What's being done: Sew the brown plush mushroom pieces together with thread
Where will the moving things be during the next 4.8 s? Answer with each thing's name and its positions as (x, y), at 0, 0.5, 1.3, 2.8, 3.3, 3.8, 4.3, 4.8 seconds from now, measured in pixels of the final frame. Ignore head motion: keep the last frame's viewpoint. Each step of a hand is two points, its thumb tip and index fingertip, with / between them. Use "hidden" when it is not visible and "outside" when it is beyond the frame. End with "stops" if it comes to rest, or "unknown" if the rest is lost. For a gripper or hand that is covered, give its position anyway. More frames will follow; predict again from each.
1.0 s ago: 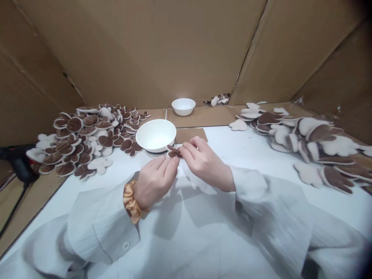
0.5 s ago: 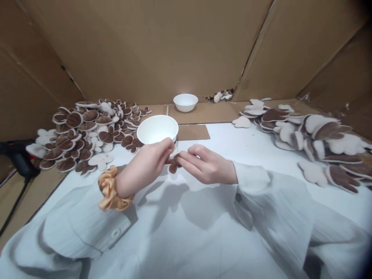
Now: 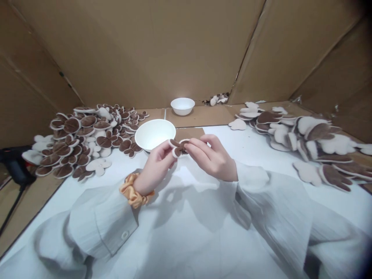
brown and white plush piece with stitched ears: (180, 147) (195, 134) (189, 147) (189, 156) (191, 143) (186, 142) (193, 145) (191, 145)
left hand: (182, 149)/(182, 152) (191, 144)/(187, 149) (181, 148)/(185, 149) (186, 149)/(185, 154) (188, 147)/(190, 142) (184, 146)/(183, 149) (183, 151)/(183, 155) (182, 151)/(181, 152)
right hand: (190, 151)/(185, 147) (202, 139)/(198, 139) (197, 147)/(194, 150) (194, 154)/(194, 160) (196, 141)/(195, 146) (189, 146)/(188, 150) (195, 146)/(192, 148) (193, 149)/(190, 146)

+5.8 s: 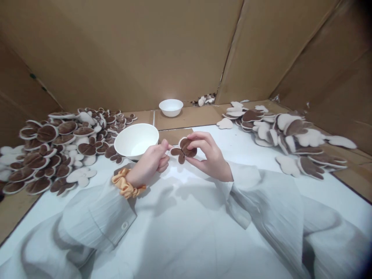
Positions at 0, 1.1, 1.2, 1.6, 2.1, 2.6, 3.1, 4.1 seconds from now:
brown and white plush piece with stitched ears: (184, 150) (180, 150) (180, 151) (182, 155) (185, 159) (181, 152) (185, 144) (182, 159)
left hand: (173, 144)/(177, 155) (178, 152)/(177, 154) (177, 151)/(176, 154) (181, 155)/(179, 158) (182, 158)/(181, 161) (179, 150)/(177, 156) (175, 148)/(177, 150) (174, 147)/(174, 154)
right hand: (187, 156)/(189, 151) (189, 152)/(187, 159) (190, 149)/(185, 157) (186, 146)/(183, 151) (186, 148)/(199, 159) (186, 160)/(180, 148) (188, 149)/(188, 139) (184, 164)/(178, 158)

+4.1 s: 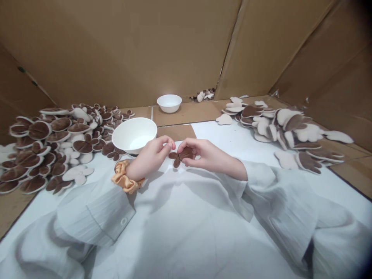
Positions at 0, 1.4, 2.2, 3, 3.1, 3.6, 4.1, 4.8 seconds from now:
brown and white plush piece with stitched ears: (182, 156) (192, 141) (196, 125) (186, 135) (184, 138) (182, 144) (176, 150) (177, 149)
white paper bowl with dark band: (134, 136) (134, 136) (134, 141) (152, 117) stops
left hand: (174, 144)/(174, 151) (170, 155)/(176, 160) (149, 165)/(155, 148) (159, 137)/(164, 130) (169, 144)/(171, 134) (171, 143)/(171, 137) (172, 145)/(172, 138) (180, 153)/(173, 140)
right hand: (185, 161)/(179, 155) (190, 143)/(192, 139) (194, 132)/(203, 118) (184, 147)/(192, 131) (182, 150)/(191, 133) (180, 157)/(185, 139) (182, 151)/(179, 143) (181, 152)/(182, 145)

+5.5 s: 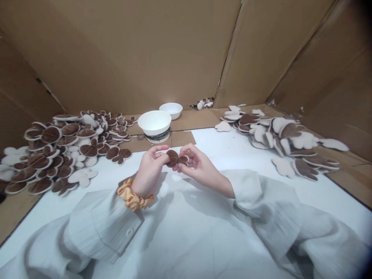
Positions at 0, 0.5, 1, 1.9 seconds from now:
left hand: (171, 158)/(169, 147) (173, 157)/(171, 143) (171, 158)/(172, 155) (171, 160)/(171, 149)
right hand: (178, 167)/(182, 159) (180, 160)/(186, 151) (182, 165)/(182, 153) (181, 162)/(180, 151)

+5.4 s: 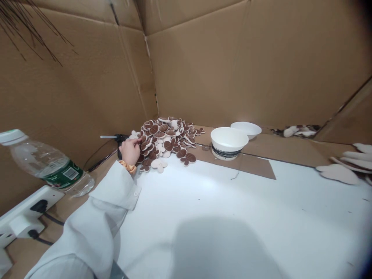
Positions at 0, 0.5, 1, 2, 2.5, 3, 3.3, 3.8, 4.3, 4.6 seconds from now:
brown and white plush piece with stitched ears: (141, 140) (141, 140) (141, 136) (197, 175) (197, 178) (196, 178) (194, 179) (197, 182) (202, 179) (203, 181)
flat brown and white plush piece: hidden hidden (267, 218) (256, 199) stops
left hand: (138, 143)/(142, 140) (143, 142)/(143, 138) (146, 137)/(143, 132) (194, 173)/(192, 177) (193, 174)/(189, 182) (197, 182)/(194, 179) (194, 182)/(190, 180) (196, 183)/(196, 172) (195, 181)/(197, 175) (197, 182)/(196, 180)

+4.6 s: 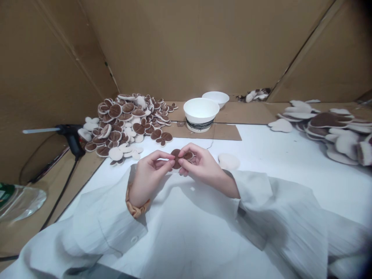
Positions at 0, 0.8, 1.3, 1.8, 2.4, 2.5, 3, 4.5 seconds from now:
brown and white plush piece with stitched ears: (181, 158) (131, 129) (93, 126) (89, 130) (87, 130) (87, 130) (87, 130) hidden
left hand: (175, 161)/(174, 159) (136, 134)/(127, 125) (103, 130)/(85, 123) (98, 134)/(82, 130) (138, 149)/(139, 148) (140, 147)/(140, 147) (170, 161)/(170, 160) (216, 152)/(219, 143)
right hand: (179, 160)/(181, 158) (213, 168)/(210, 160) (229, 181)/(225, 165) (230, 180)/(225, 166) (232, 177)/(229, 167) (231, 178)/(229, 167) (226, 173)/(226, 164) (233, 161)/(228, 154)

